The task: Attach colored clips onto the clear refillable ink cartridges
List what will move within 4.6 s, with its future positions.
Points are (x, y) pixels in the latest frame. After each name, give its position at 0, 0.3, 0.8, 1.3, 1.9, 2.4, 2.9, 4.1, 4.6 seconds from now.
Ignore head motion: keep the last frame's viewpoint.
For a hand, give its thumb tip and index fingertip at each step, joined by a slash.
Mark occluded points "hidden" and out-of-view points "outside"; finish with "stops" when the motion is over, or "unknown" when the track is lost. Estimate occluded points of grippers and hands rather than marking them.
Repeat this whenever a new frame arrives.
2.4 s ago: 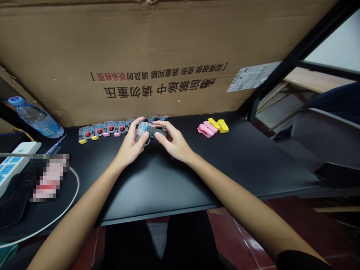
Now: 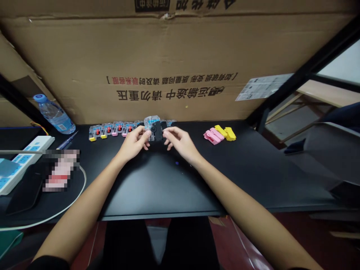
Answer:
clear cartridge with black clip: (154, 127) (159, 125) (160, 121) hidden (152, 120) (147, 122) hidden (183, 126) (180, 124)
clear cartridge with yellow end: (94, 133) (94, 133) (94, 133) (94, 133) (94, 133) (94, 133) (94, 133) (91, 134) (90, 143)
clear cartridge with yellow end: (106, 130) (106, 130) (106, 130) (106, 130) (106, 130) (106, 130) (106, 130) (103, 130) (102, 137)
clear cartridge with pink end: (127, 128) (127, 128) (127, 128) (127, 128) (127, 128) (127, 128) (127, 128) (127, 130) (128, 136)
left hand: (153, 132)/(148, 137) (158, 137)/(153, 139) (159, 137)/(152, 140) (158, 136)/(153, 139) (157, 135)/(150, 142) (155, 135)/(152, 140) (151, 134)/(154, 135) (125, 131)/(121, 125) (127, 137)/(122, 129)
right hand: (161, 132)/(163, 135) (160, 134)/(164, 139) (166, 128)/(169, 136) (171, 123)/(172, 133) (158, 134)/(163, 141) (154, 139)/(158, 142) (172, 123)/(171, 123) (178, 131)/(178, 124) (177, 132)/(177, 124)

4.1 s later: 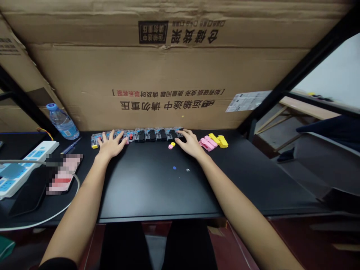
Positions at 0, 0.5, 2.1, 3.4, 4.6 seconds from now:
clear cartridge with black clip: (179, 133) (177, 132) (169, 133) stops
clear cartridge with yellow end: (96, 140) (94, 148) (97, 152) (99, 155) (99, 155)
clear cartridge with yellow end: (107, 136) (105, 142) hidden hidden (113, 152)
clear cartridge with pink end: (118, 135) (119, 139) (124, 155) (126, 149) (126, 149)
clear cartridge with pink end: (129, 137) (130, 142) (136, 156) (136, 157) (152, 152)
clear cartridge with black clip: (139, 135) (139, 135) (139, 135) (129, 132) (128, 134)
pink plastic clip: (206, 145) (206, 145) (206, 145) (196, 145) (185, 145)
yellow plastic clip: (214, 139) (214, 139) (214, 139) hidden (192, 137)
yellow plastic clip: (223, 141) (223, 141) (223, 141) (216, 138) hidden
left hand: (127, 137)/(123, 132) (128, 143)/(124, 135) (135, 144)/(126, 140) (135, 137)/(136, 136) (153, 157)/(152, 146)
right hand: (176, 139)/(176, 132) (175, 140)/(176, 133) (178, 139)/(175, 135) (198, 135)/(198, 132) (184, 136)/(183, 131)

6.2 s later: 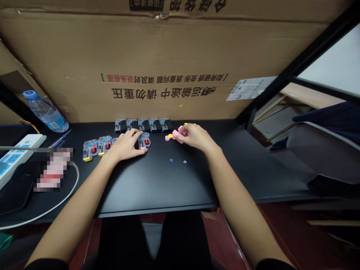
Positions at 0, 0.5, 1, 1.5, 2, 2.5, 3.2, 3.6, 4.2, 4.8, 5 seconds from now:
pink plastic clip: (178, 135) (178, 128) (167, 133) (162, 134) (161, 134) (161, 133) (158, 133) (157, 134) (154, 135) (166, 127) (165, 128)
small pink ring: (167, 138) (167, 138) (167, 138) (156, 146) stops
left hand: (146, 148)/(145, 133) (147, 145)/(145, 133) (149, 145)/(151, 138) (157, 147)/(159, 144) (157, 146)/(160, 143) (157, 138)/(157, 136) (156, 134)/(155, 130) (156, 136)/(153, 132) (153, 136)/(149, 128) (158, 147)/(159, 144) (158, 146)/(159, 144)
right hand: (174, 135)/(182, 140) (176, 131)/(181, 131) (164, 136)/(170, 136) (160, 135)/(165, 136) (159, 135)/(165, 135) (159, 135)/(164, 134) (157, 139)/(155, 132) (156, 139)/(155, 131) (153, 141)/(152, 130) (164, 131)/(164, 124) (163, 132)/(162, 125)

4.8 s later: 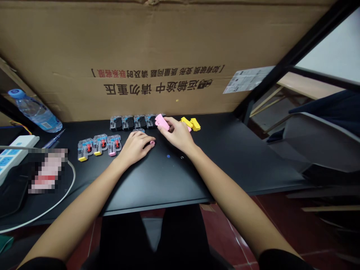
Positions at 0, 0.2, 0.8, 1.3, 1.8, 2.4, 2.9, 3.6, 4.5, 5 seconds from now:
pink plastic clip: (162, 123) (161, 125) (157, 128) (152, 129) (150, 129) (149, 129) (150, 129) (148, 129) (149, 131) (152, 125)
small pink ring: (152, 143) (153, 142) (142, 128) hidden hidden hidden hidden hidden hidden hidden
left hand: (154, 144)/(156, 141) (154, 143)/(156, 141) (145, 127)/(143, 127) (149, 131)/(146, 131) (149, 130)/(143, 132) (149, 130)/(141, 126) (149, 130)/(143, 128) (149, 131)/(144, 132) (148, 130)/(141, 124) (139, 125)/(137, 121)
right hand: (160, 127)/(160, 120) (159, 129)/(158, 121) (155, 133)/(155, 125) (149, 134)/(147, 126) (147, 134)/(146, 125) (146, 134)/(145, 126) (146, 134)/(145, 126) (147, 134)/(146, 126) (145, 135)/(145, 128) (151, 129)/(150, 122)

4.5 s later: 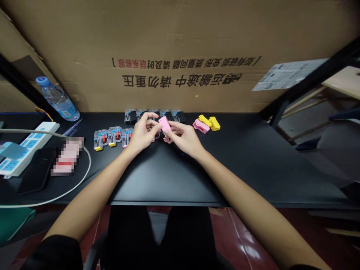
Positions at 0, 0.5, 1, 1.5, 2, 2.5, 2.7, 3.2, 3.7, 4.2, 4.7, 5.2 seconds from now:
clear cartridge with pink end: (156, 136) (156, 136) (156, 136) (154, 133) (155, 136) (155, 125) (154, 122) (153, 121) (152, 122) (156, 121) stops
pink plastic clip: (165, 126) (170, 120) (166, 125) (170, 120) (172, 120) (171, 120) (171, 120) (167, 124) (166, 125) (172, 126) (173, 126) (170, 127)
left hand: (165, 125)/(157, 118) (157, 119)/(154, 115) (147, 122)/(148, 119) (152, 128)/(151, 124) (161, 145)/(158, 129) (161, 130)/(158, 115) (160, 124)/(157, 113) (159, 122)/(157, 110) (156, 124)/(156, 113) (161, 123)/(158, 114) (159, 122)/(159, 115) (166, 126)/(163, 117)
right hand: (162, 130)/(161, 122) (169, 124)/(167, 117) (167, 125)/(162, 122) (171, 122)/(166, 118) (172, 121)/(169, 116) (172, 121)/(169, 116) (172, 121)/(169, 114) (170, 125)/(164, 117) (170, 126)/(164, 117) (166, 130)/(164, 118) (167, 129)/(165, 117) (166, 132)/(164, 116)

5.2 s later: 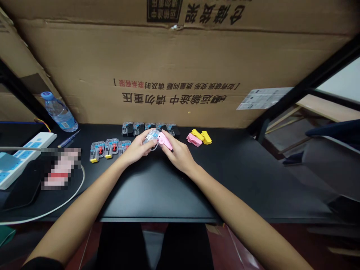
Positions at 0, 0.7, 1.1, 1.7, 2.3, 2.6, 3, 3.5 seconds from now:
clear cartridge with pink end: (151, 138) (152, 138) (151, 140) (155, 139) (158, 132) stops
left hand: (161, 141)/(158, 131) (162, 141)/(159, 131) (160, 143)/(158, 133) (152, 133)/(158, 133) (159, 140)/(157, 142) (157, 137)/(152, 143) (158, 137)/(156, 140) (157, 137)/(156, 141)
right hand: (161, 145)/(160, 130) (161, 145)/(160, 133) (160, 147)/(158, 134) (163, 142)/(159, 135) (167, 135)/(167, 139) (158, 145)/(160, 146) stops

